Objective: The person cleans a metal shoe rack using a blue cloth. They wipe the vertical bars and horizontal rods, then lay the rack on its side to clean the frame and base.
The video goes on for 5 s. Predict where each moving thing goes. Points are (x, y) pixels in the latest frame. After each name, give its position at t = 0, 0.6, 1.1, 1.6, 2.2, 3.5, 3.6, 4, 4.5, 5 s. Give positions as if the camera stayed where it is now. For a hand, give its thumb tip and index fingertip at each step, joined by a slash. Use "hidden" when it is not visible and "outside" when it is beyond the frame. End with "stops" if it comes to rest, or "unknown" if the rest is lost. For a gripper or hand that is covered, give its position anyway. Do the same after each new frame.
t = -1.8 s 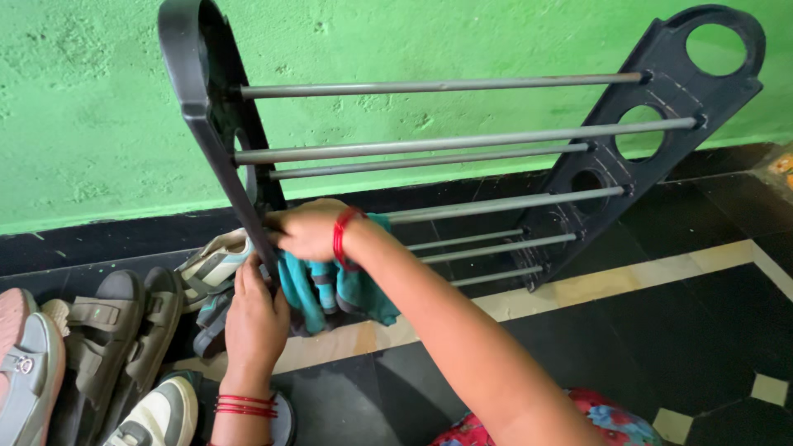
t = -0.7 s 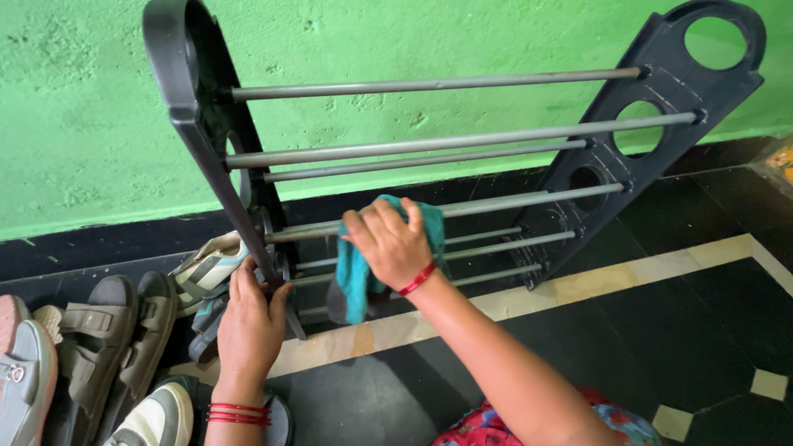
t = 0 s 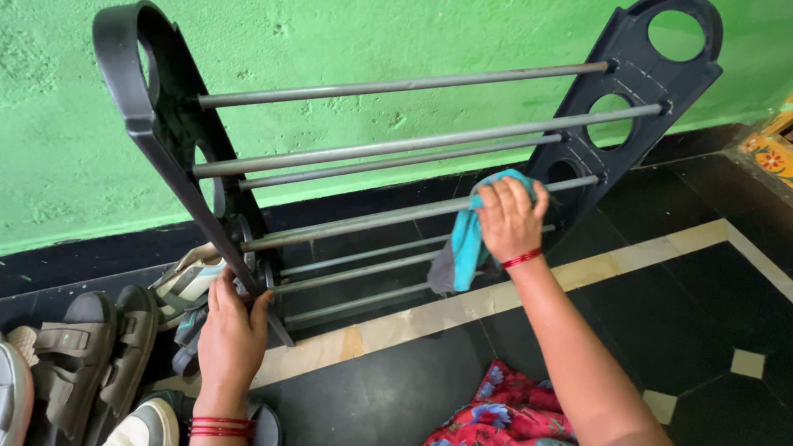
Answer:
blue cloth with grey trim: (477, 230) (560, 189) (313, 176) (355, 207) (472, 190) (582, 140) (559, 105) (350, 141) (328, 139) (439, 143)
left hand: (266, 293)/(232, 267) (272, 292)/(237, 265) (266, 293)/(230, 263) (268, 293)/(233, 264) (267, 291)/(233, 263) (356, 185)/(316, 149) (355, 186)/(317, 152) (337, 194)/(313, 158) (341, 196)/(314, 142) (338, 195)/(309, 140)
right hand: (478, 206)/(482, 186) (584, 154)/(592, 129) (207, 178)/(179, 151) (330, 165)/(305, 141) (465, 140)/(466, 117) (596, 43)/(616, 31) (552, 9)/outside (216, 133)/(189, 106) (299, 118)/(292, 101) (435, 106)/(431, 87)

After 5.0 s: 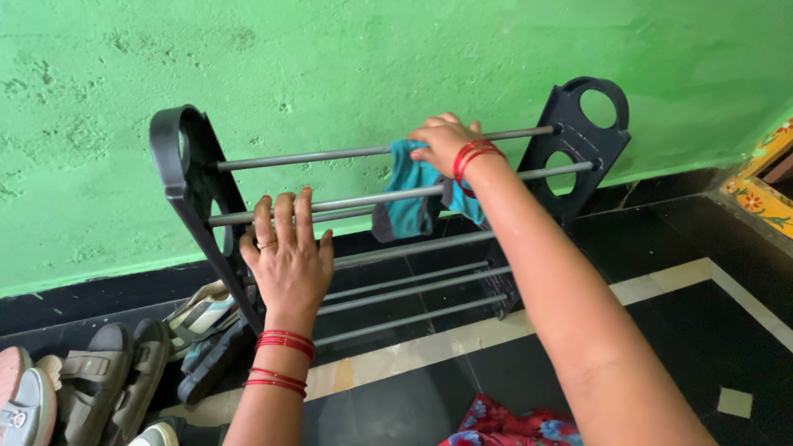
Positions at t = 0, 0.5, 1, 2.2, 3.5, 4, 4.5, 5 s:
blue cloth with grey trim: (419, 188) (503, 175) (497, 175) (575, 151) (582, 177) (696, 136) (547, 95) (540, 96)
left hand: (327, 233)/(303, 190) (324, 237)/(302, 192) (410, 229)/(366, 174) (443, 176)/(405, 133) stops
right hand: (414, 159)/(412, 143) (515, 147)/(520, 125) (505, 143)/(495, 130) (597, 73)/(614, 81) (597, 145)/(619, 138) (785, 73)/outside (548, 81)/(561, 71) (553, 92)/(551, 79)

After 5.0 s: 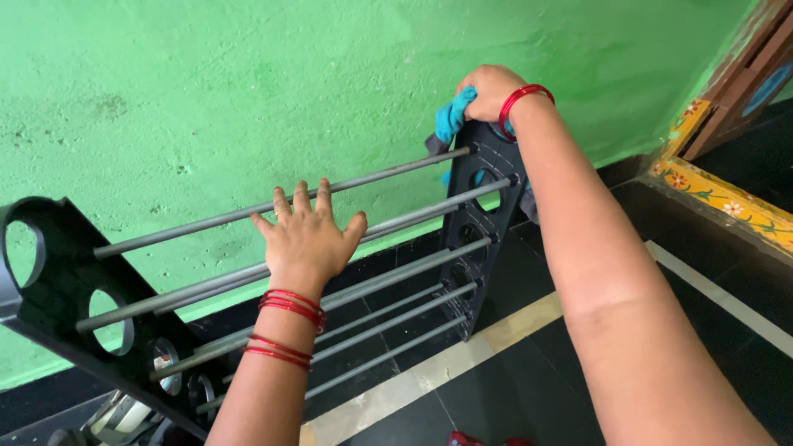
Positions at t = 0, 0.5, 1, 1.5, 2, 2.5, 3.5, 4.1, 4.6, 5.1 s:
blue cloth with grey trim: (456, 119) (453, 107) (461, 103) (465, 100) (487, 111) (501, 125) (503, 284) (466, 284) (488, 305) (446, 237)
left hand: (362, 217)/(320, 178) (360, 216)/(320, 177) (362, 217)/(322, 178) (363, 218)/(321, 178) (362, 218)/(320, 180) (356, 220)/(319, 180) (374, 234)/(360, 223) (393, 233)/(362, 235) (471, 279)/(450, 253) (442, 182)/(435, 173)
right hand: (467, 114)/(463, 102) (468, 112)/(467, 90) (469, 110)/(469, 100) (471, 106)/(473, 90) (479, 121)/(490, 88) (518, 148)/(528, 126) (548, 226)/(550, 226) (498, 234)/(504, 220) (519, 258)/(504, 254) (478, 260)/(490, 242)

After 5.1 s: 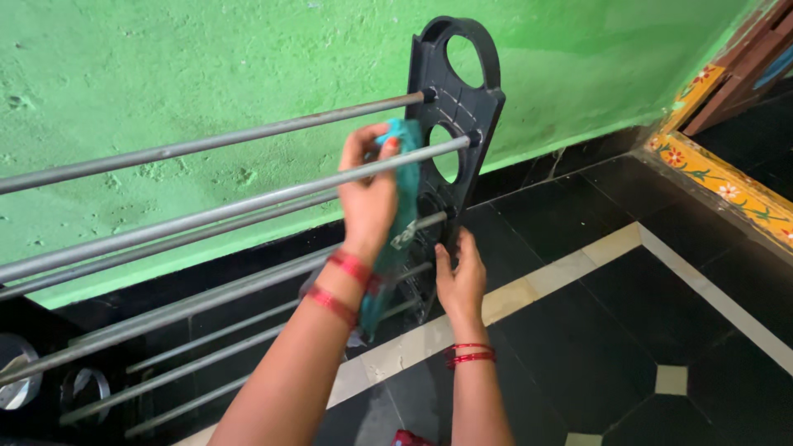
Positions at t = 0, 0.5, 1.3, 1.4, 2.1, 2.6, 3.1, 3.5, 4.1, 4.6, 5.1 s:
blue cloth with grey trim: (396, 217) (421, 220) (398, 249) (396, 254) (407, 232) (417, 236) (416, 239) (418, 236) (414, 240) (414, 248) (410, 260)
black shoe rack with metal rods: (242, 242) (249, 236) (241, 238) (242, 238) (249, 238) (256, 233) (257, 234) (255, 233) (252, 240) stops
left hand: (395, 145)/(387, 134) (461, 139)/(447, 116) (379, 175)/(372, 154) (388, 173)/(387, 164) (429, 133)/(415, 116) (459, 184)/(442, 119) (456, 187)/(446, 123) (460, 184)/(429, 114) (447, 184)/(457, 153) (435, 189)/(455, 181) (438, 195)/(424, 195)

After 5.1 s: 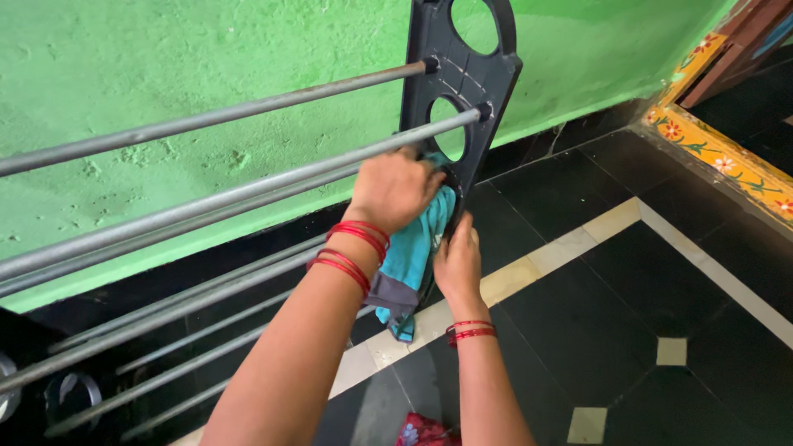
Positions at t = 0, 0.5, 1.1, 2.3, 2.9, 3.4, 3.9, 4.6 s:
blue cloth with grey trim: (411, 248) (341, 279) (251, 405) (51, 390) (11, 353) outside (161, 374) (429, 306)
black shoe rack with metal rods: (242, 235) (226, 248) (226, 248) (201, 257) (208, 253) (193, 266) (210, 258) (266, 222)
left hand: (438, 179)/(422, 180) (274, 254)/(284, 234) (166, 405)/(171, 387) outside outside outside (20, 436)/outside (103, 425)/(60, 411)
right hand: (445, 239)/(464, 210) (403, 297)/(427, 262) (319, 350)/(314, 317) (31, 381)/(60, 357) outside outside (173, 317)/(168, 277) (434, 266)/(455, 253)

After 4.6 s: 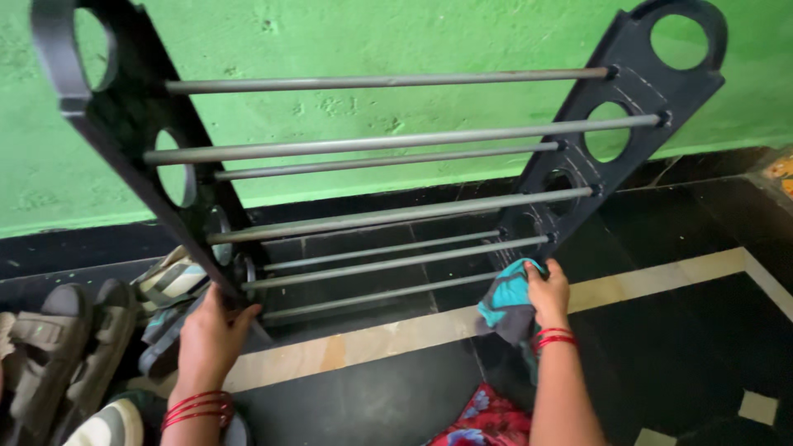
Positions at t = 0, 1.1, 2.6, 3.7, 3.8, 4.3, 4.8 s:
blue cloth with grey trim: (511, 300) (347, 286) (316, 324) (466, 318) (468, 320) (327, 285) (312, 300)
black shoe rack with metal rods: (399, 183) (407, 175) (414, 177) stops
left hand: (256, 307)/(229, 286) (250, 288)/(213, 260) (256, 286)/(221, 256) (258, 285)/(221, 258) (257, 284)/(220, 256) (244, 278)/(213, 245) (246, 281)/(212, 246)
right hand: (527, 264)/(547, 257) (343, 258)/(340, 237) (280, 336)/(271, 309) (467, 291)/(468, 265) (483, 287)/(486, 267) (300, 293)/(300, 270) (292, 292)/(282, 266)

